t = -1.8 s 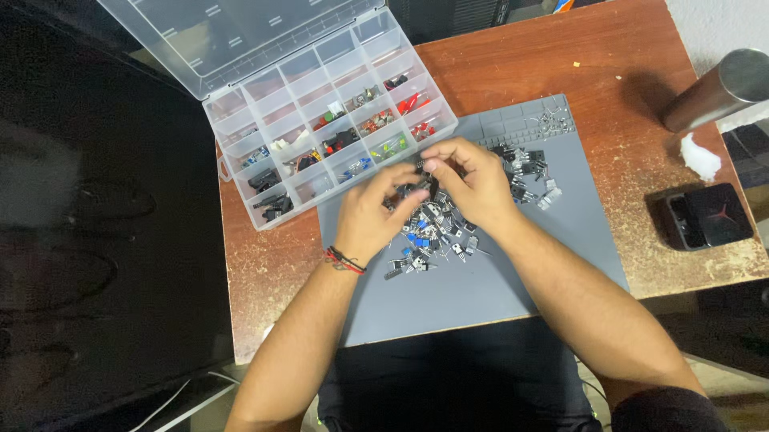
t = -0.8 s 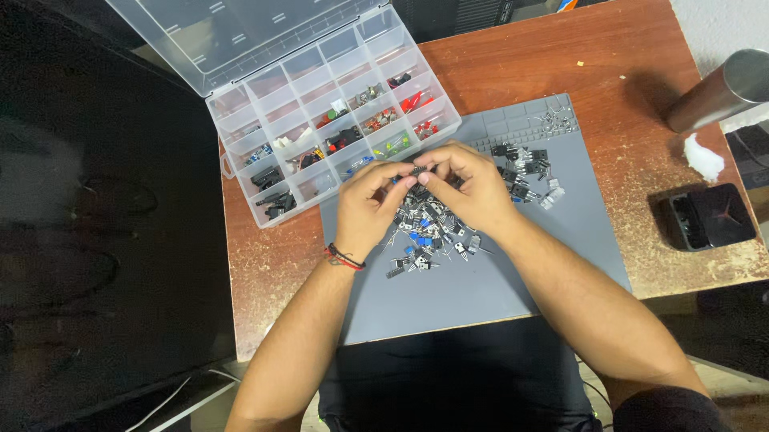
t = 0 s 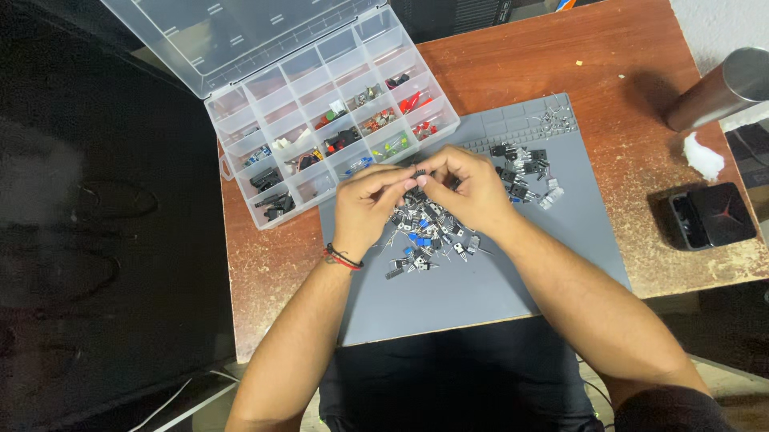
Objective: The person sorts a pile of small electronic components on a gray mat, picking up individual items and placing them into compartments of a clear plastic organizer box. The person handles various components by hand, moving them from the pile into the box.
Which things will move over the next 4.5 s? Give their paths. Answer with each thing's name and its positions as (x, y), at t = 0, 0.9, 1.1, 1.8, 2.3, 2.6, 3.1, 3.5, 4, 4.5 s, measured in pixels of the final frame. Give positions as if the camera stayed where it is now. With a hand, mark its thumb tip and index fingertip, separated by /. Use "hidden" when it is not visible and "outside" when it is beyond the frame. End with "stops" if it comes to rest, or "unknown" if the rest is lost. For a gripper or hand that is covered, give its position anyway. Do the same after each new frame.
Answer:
small black IC chip: (419, 174) (415, 173) (416, 175) (418, 176) (416, 175) (414, 174) (417, 174) (412, 171) (313, 151) (227, 133)
left hand: (410, 181)/(413, 169) (406, 179)/(407, 164) (409, 181)/(407, 167) (409, 180)/(409, 168) (406, 178)/(407, 170) (408, 177)/(405, 166) (405, 178)/(408, 168) (408, 178)/(408, 167) (314, 141)/(318, 138) (227, 143)/(221, 138)

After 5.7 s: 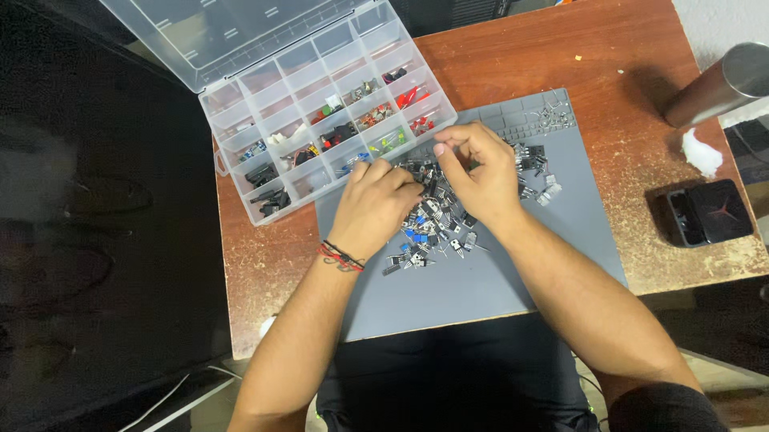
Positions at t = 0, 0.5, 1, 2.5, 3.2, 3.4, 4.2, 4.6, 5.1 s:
small black IC chip: hidden (424, 171) (416, 164) (417, 165) (396, 155) (356, 136) (227, 125) hidden hidden
left hand: (424, 192)/(418, 193) (416, 181)/(420, 173) (408, 171)/(408, 162) (406, 170)/(411, 160) (391, 160)/(395, 148) (354, 145)/(357, 133) (223, 147)/(223, 137) (232, 139)/(247, 129) (427, 192)/(433, 180)
right hand: (440, 143)/(438, 137) (432, 153)/(429, 143) (424, 167)/(417, 154) (419, 169)/(417, 158) (425, 163)/(427, 137) (427, 161)/(428, 138) (426, 160)/(425, 139) (428, 160)/(427, 140) (447, 142)/(444, 130)

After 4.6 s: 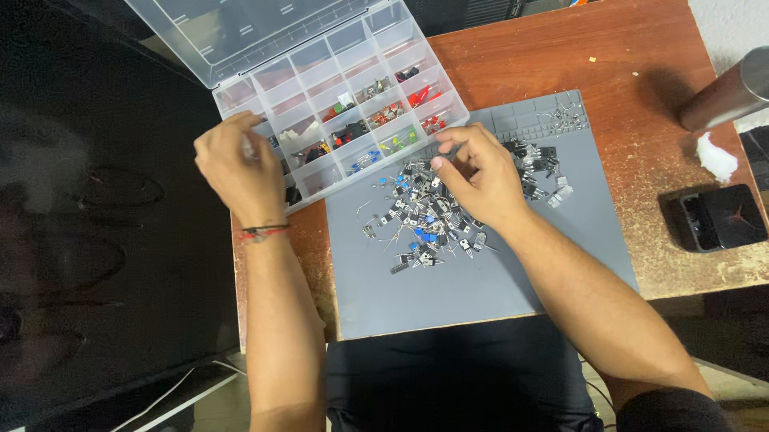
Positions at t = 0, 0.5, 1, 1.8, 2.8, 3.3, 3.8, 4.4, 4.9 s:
left hand: (246, 133)/(261, 124) (439, 191)/(445, 179) (437, 192)/(446, 189) (439, 195)/(435, 184) (429, 177)/(425, 163) (423, 169)/(427, 164) (423, 169)/(428, 166) (421, 167)/(424, 158) (420, 165)/(423, 153)
right hand: (441, 158)/(440, 138) (460, 142)/(458, 129) (460, 139)/(459, 129) (457, 142)/(456, 133) (436, 163)/(428, 158) (433, 162)/(429, 157) (433, 165)/(428, 160) (442, 158)/(429, 157) (430, 164)/(429, 155)

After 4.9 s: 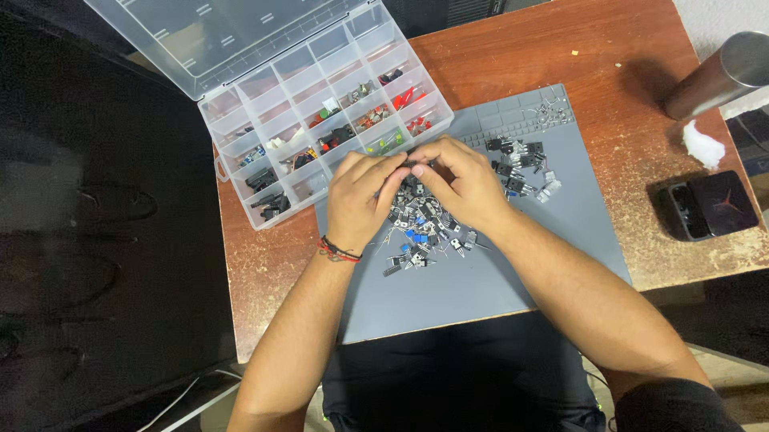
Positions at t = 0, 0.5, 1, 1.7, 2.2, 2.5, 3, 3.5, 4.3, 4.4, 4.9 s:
small black IC chip: (410, 163) (410, 164) (412, 168) (412, 171) (412, 173) (411, 181) (414, 180) (410, 174) (408, 173) (408, 172) (410, 182)
left hand: (404, 167)/(406, 155) (402, 167)/(408, 160) (406, 171)/(409, 163) (404, 171)/(411, 168) (405, 174)/(418, 167) (407, 178)/(416, 174) (408, 177)/(415, 178) (405, 174)/(409, 171) (402, 171)/(404, 174) (403, 171)/(406, 173) (404, 180)/(407, 182)
right hand: (415, 165)/(413, 157) (415, 166)/(415, 158) (411, 171)/(415, 161) (413, 172)/(415, 169) (412, 173)/(414, 172) (412, 178)/(414, 178) (413, 181)/(416, 180) (411, 175)/(414, 169) (407, 178)/(403, 168) (408, 177)/(404, 167) (408, 186)/(409, 177)

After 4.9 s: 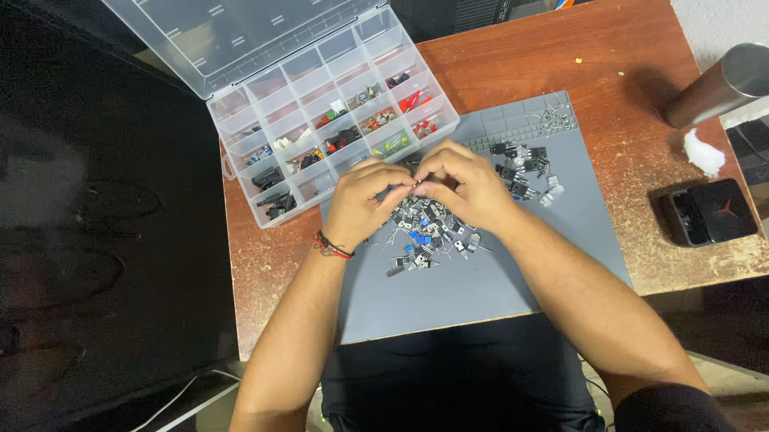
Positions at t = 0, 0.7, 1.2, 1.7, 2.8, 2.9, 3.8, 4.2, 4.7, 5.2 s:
small black IC chip: (417, 184) (415, 191) (414, 176) (419, 171) (416, 173) (417, 172) (226, 132) hidden hidden hidden
left hand: (411, 181)/(414, 183) (414, 191)/(415, 193) (414, 179)/(411, 171) (413, 176)/(413, 164) (410, 175)/(412, 173) (409, 174)/(412, 171) (229, 145)/(224, 142) (230, 139)/(230, 132) (285, 144)/(297, 138) (429, 195)/(429, 175)
right hand: (414, 188)/(416, 179) (414, 197)/(419, 189) (417, 182)/(417, 173) (423, 173)/(417, 165) (420, 173)/(419, 169) (420, 173)/(418, 167) (428, 167)/(425, 160) (430, 166)/(427, 160) (435, 158)/(432, 153) (536, 125)/(505, 147)

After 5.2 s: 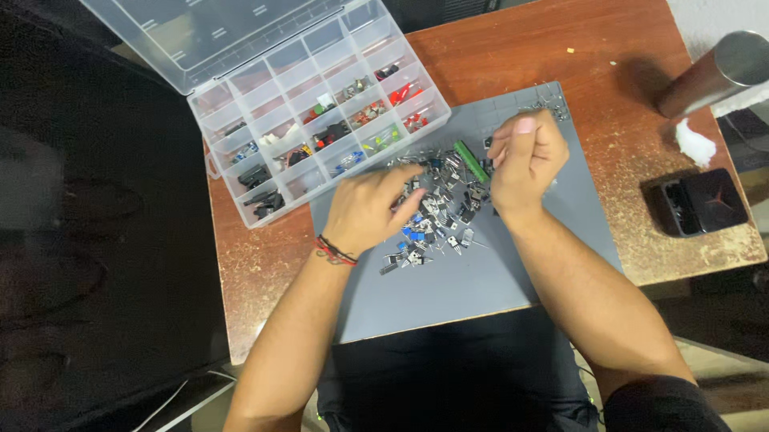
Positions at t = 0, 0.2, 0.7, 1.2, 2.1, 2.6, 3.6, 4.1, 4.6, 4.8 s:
left hand: (421, 192)/(420, 171) (414, 188)/(416, 173) (442, 203)/(453, 189) (442, 196)/(435, 195) (406, 169)/(409, 164) (404, 173)/(406, 168) stops
right hand: (528, 118)/(497, 141) (554, 116)/(504, 139) (549, 120)/(495, 140) (529, 119)/(484, 147) (426, 157)/(423, 152) (415, 173)/(414, 164) stops

